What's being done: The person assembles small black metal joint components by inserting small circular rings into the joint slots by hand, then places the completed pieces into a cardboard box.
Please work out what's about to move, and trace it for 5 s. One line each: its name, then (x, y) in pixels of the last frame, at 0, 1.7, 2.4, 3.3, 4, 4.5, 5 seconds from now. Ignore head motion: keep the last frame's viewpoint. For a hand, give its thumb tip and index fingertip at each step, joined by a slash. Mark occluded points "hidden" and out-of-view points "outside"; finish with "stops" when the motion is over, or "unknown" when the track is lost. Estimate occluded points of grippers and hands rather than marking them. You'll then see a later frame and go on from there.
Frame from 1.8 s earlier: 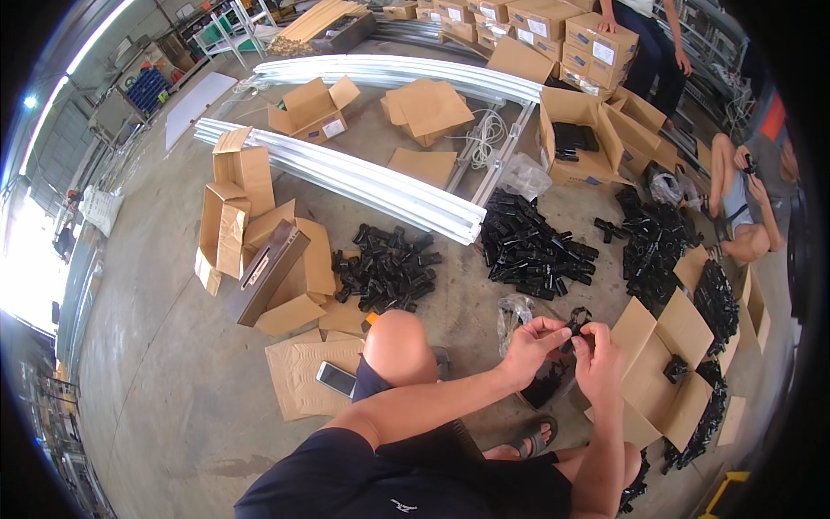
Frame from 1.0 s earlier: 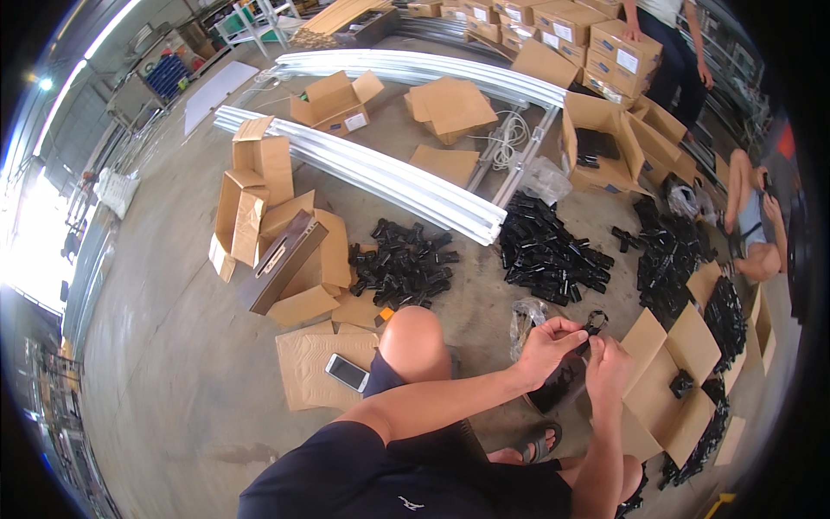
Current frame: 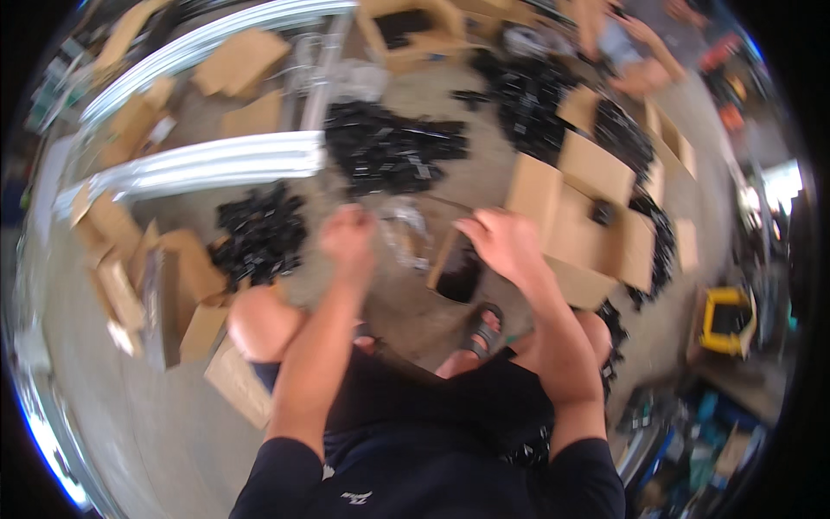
black metal pipe joint: hidden (567, 244) (592, 230) (423, 239) (429, 239) (434, 221) (457, 231)
left hand: (370, 217)/(366, 214) (459, 249)/(460, 241) (466, 253)/(469, 247) (415, 224)/(431, 217) (421, 228)/(439, 227) (435, 232)/(434, 206) (452, 250)/(456, 224)
right hand: (459, 225)/(484, 235) (563, 246)/(565, 239) (592, 237)/(594, 238) (458, 252)/(472, 253) (448, 244)/(442, 228) (452, 229)/(451, 216) (460, 243)/(464, 215)

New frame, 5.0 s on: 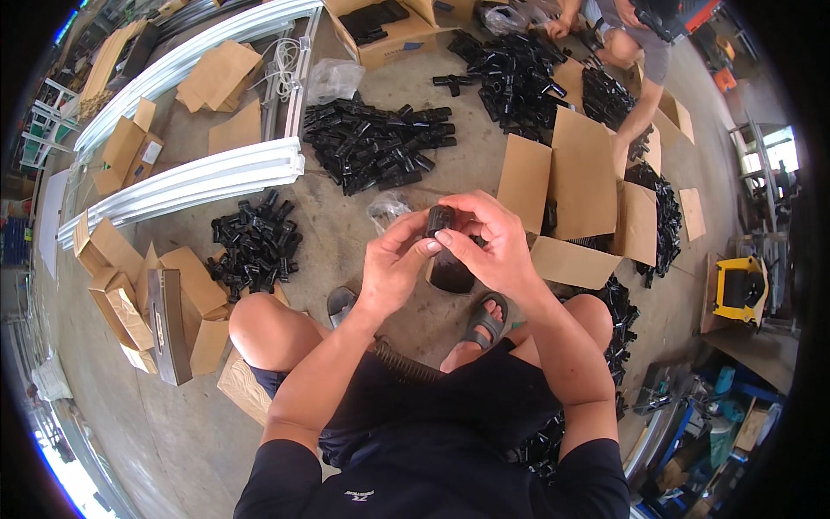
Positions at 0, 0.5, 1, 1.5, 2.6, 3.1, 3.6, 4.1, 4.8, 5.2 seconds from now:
black metal pipe joint: (440, 222) (441, 223) (444, 225) (446, 224) (409, 207) (429, 214) (436, 219) (439, 226) hidden hidden
left hand: (437, 243)/(440, 215) (439, 246)/(431, 206) (440, 249)/(430, 206) (439, 254)/(434, 213) (412, 222)/(381, 178) (427, 231)/(417, 184) (425, 238)/(427, 193) (427, 241)/(438, 200) (429, 243)/(425, 193) (431, 237)/(423, 188)
right hand: (443, 235)/(444, 205) (444, 236)/(444, 208) (445, 232)/(445, 206) (447, 226)/(450, 202) (461, 257)/(463, 253) (465, 236)/(463, 232) (458, 210)/(451, 205) (447, 225)/(441, 220) (449, 223)/(443, 214) (444, 216)/(442, 211)

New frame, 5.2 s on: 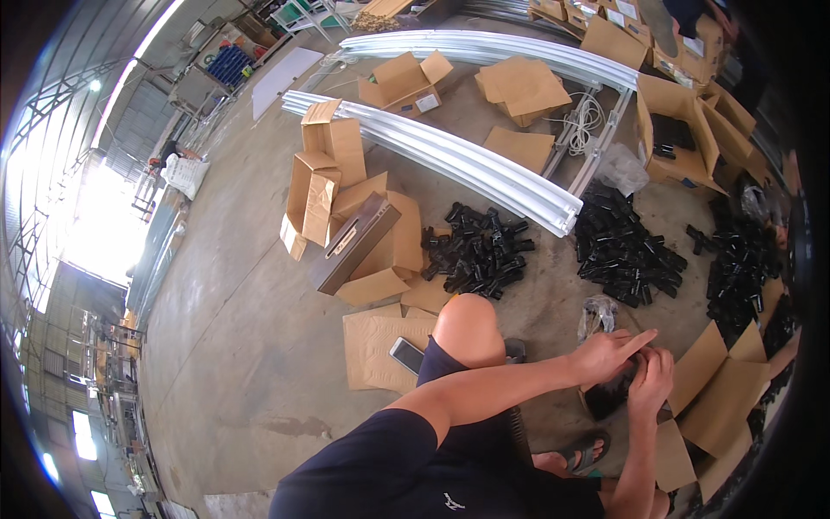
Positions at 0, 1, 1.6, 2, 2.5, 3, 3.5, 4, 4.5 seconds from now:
black metal pipe joint: hidden hidden (624, 385) (615, 416) (615, 419) (611, 420) (609, 419) (638, 376) (624, 305)
small black bolt: hidden hidden (643, 364) (629, 397) (619, 404) (617, 406) hidden hidden hidden
left hand: (624, 364)/(652, 327) (623, 360)/(648, 328) (615, 388)/(648, 332) (609, 409)/(649, 362) (605, 410)/(649, 361) (603, 412)/(648, 365) (601, 408)/(646, 372) (621, 368)/(640, 351) (619, 299)/(624, 293)
right hand: (644, 357)/(645, 352) (641, 360)/(642, 353) (655, 360)/(653, 358) (638, 389)/(634, 389) (626, 402)/(624, 398) (624, 403)/(620, 398) (620, 409)/(619, 404) (661, 369)/(646, 367) (592, 366)/(592, 370)

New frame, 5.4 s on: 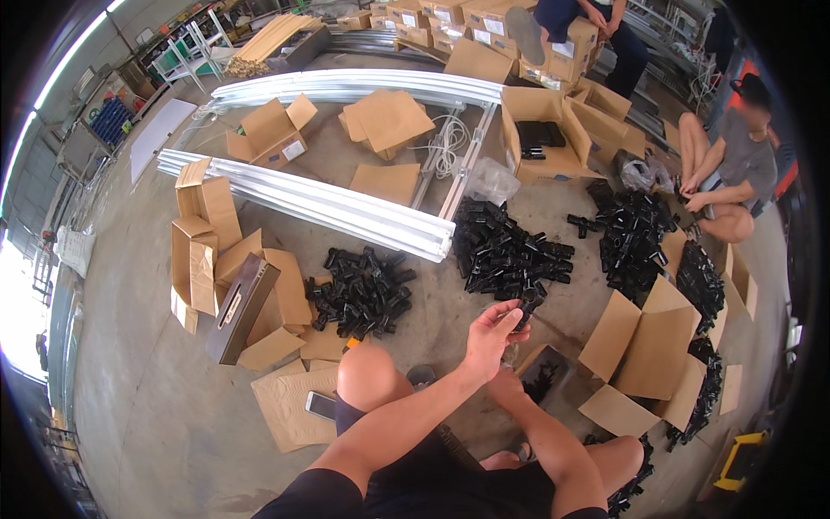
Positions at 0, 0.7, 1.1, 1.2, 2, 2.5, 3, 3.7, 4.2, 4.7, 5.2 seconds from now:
black metal pipe joint: (525, 309) (548, 323) (554, 326) (555, 326) (558, 323) (561, 331) (561, 328) (563, 328) (568, 330) (565, 328) (562, 328)
left hand: (515, 311)/(518, 303) (535, 326)/(540, 318) (540, 328)/(544, 319) (541, 328)/(544, 318) (544, 326)/(548, 318) (548, 333)/(553, 325) (548, 331)/(552, 323) (549, 335)/(554, 327) (553, 337)/(557, 329) (549, 334)/(555, 326) (548, 336)/(552, 324)
right hand: (492, 381)/(493, 375) (563, 341)/(566, 330) (566, 337)/(570, 329) (566, 336)/(570, 328) (565, 337)/(569, 331) (562, 333)/(572, 342) (566, 336)/(570, 344) (569, 339)/(575, 340) (569, 338)/(576, 344) (565, 339)/(572, 342) (568, 336)/(580, 327)

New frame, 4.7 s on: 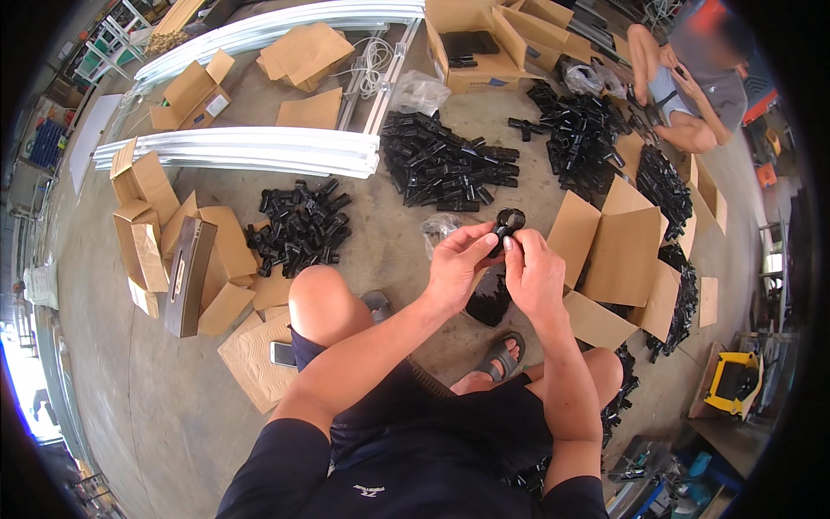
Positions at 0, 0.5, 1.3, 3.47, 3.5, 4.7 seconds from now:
black metal pipe joint: (506, 228) (502, 229) (516, 242) hidden hidden hidden
cardboard divider sheet: (622, 257) (622, 257) (622, 257) (622, 257) (622, 257) (647, 271)
left hand: (489, 236)/(495, 228) (488, 238)/(491, 226) (502, 254)/(504, 235) (272, 207)/(277, 202) (272, 201)/(277, 195) (459, 282)/(460, 267)
right hand: (507, 240)/(517, 243) (510, 236)/(523, 226) (525, 239)/(520, 235) (622, 265)/(621, 260) (608, 264)/(607, 258) (670, 298)/(675, 299)

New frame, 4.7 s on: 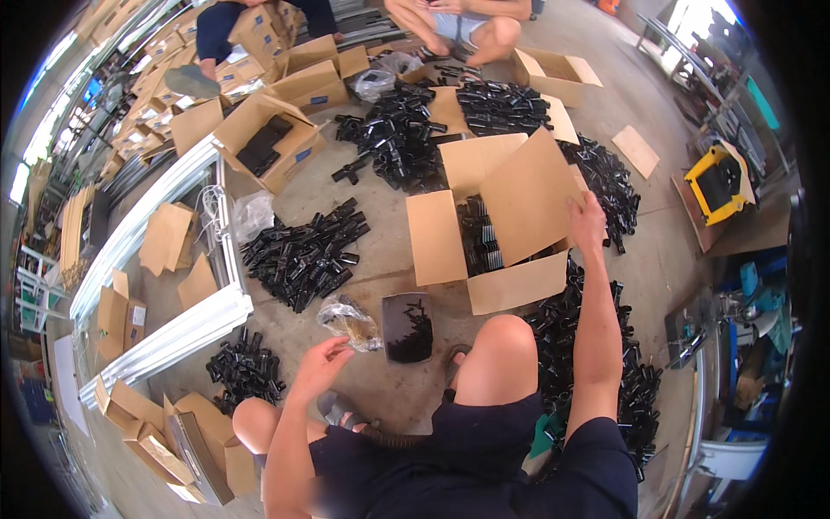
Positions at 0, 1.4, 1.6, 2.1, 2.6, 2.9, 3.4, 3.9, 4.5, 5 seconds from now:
black metal joint half: hidden hidden hidden hidden (481, 243) (424, 260) (353, 339) (314, 337) (330, 350) (326, 334)
black metal joint half: hidden hidden hidden hidden (483, 243) (424, 260) (360, 345) (360, 345) (391, 318) (284, 339)
black metal joint half: hidden hidden hidden hidden (487, 240) (430, 254) (411, 286) (464, 234) hidden hidden
left hand: (349, 355)/(347, 341) (233, 434)/(242, 425) (240, 426)/(250, 419) (214, 361)/(222, 349) (337, 338)/(345, 333) (366, 316)/(381, 304) (347, 328)/(361, 322) (317, 324)/(323, 333) (314, 337)/(339, 335) (310, 324)/(332, 313)
right hand: (568, 200)/(576, 194) (426, 276)/(418, 263) (526, 188)/(528, 188) (470, 263)/(463, 236) (482, 248)/(484, 226) (431, 273)/(417, 235) (405, 292)/(395, 273) (461, 234)/(467, 221) (401, 324)/(406, 317) (354, 311)/(347, 296)

